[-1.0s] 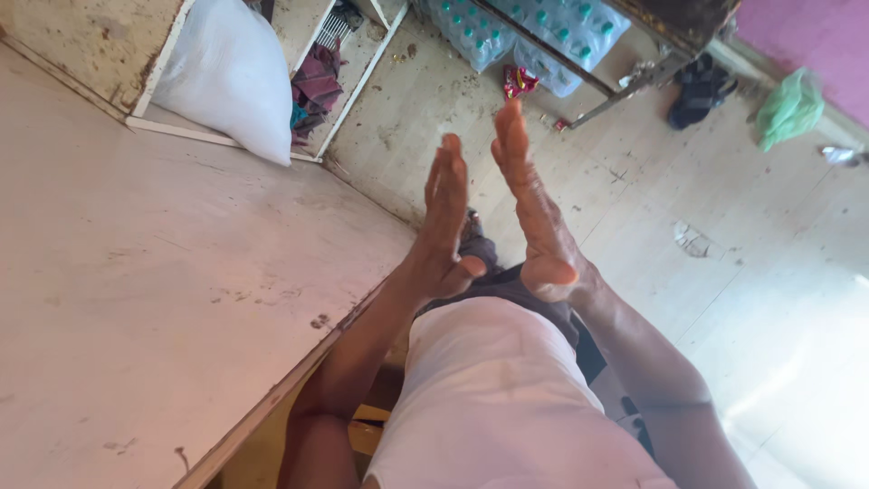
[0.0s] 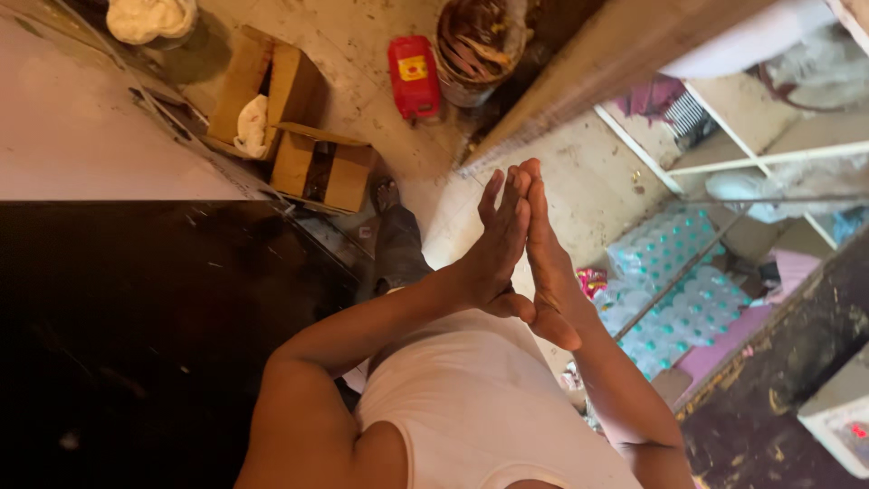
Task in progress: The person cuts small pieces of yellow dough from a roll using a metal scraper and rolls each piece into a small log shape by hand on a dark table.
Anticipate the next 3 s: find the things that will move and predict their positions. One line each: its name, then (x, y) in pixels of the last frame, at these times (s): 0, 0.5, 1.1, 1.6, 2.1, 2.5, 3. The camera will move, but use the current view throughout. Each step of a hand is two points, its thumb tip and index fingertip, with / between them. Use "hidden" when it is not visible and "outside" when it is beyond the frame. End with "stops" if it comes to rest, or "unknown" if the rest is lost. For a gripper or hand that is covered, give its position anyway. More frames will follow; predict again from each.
left hand: (528, 311)/(521, 203) (255, 7)/outside outside outside outside outside outside
right hand: (532, 321)/(535, 181) outside outside outside outside outside outside

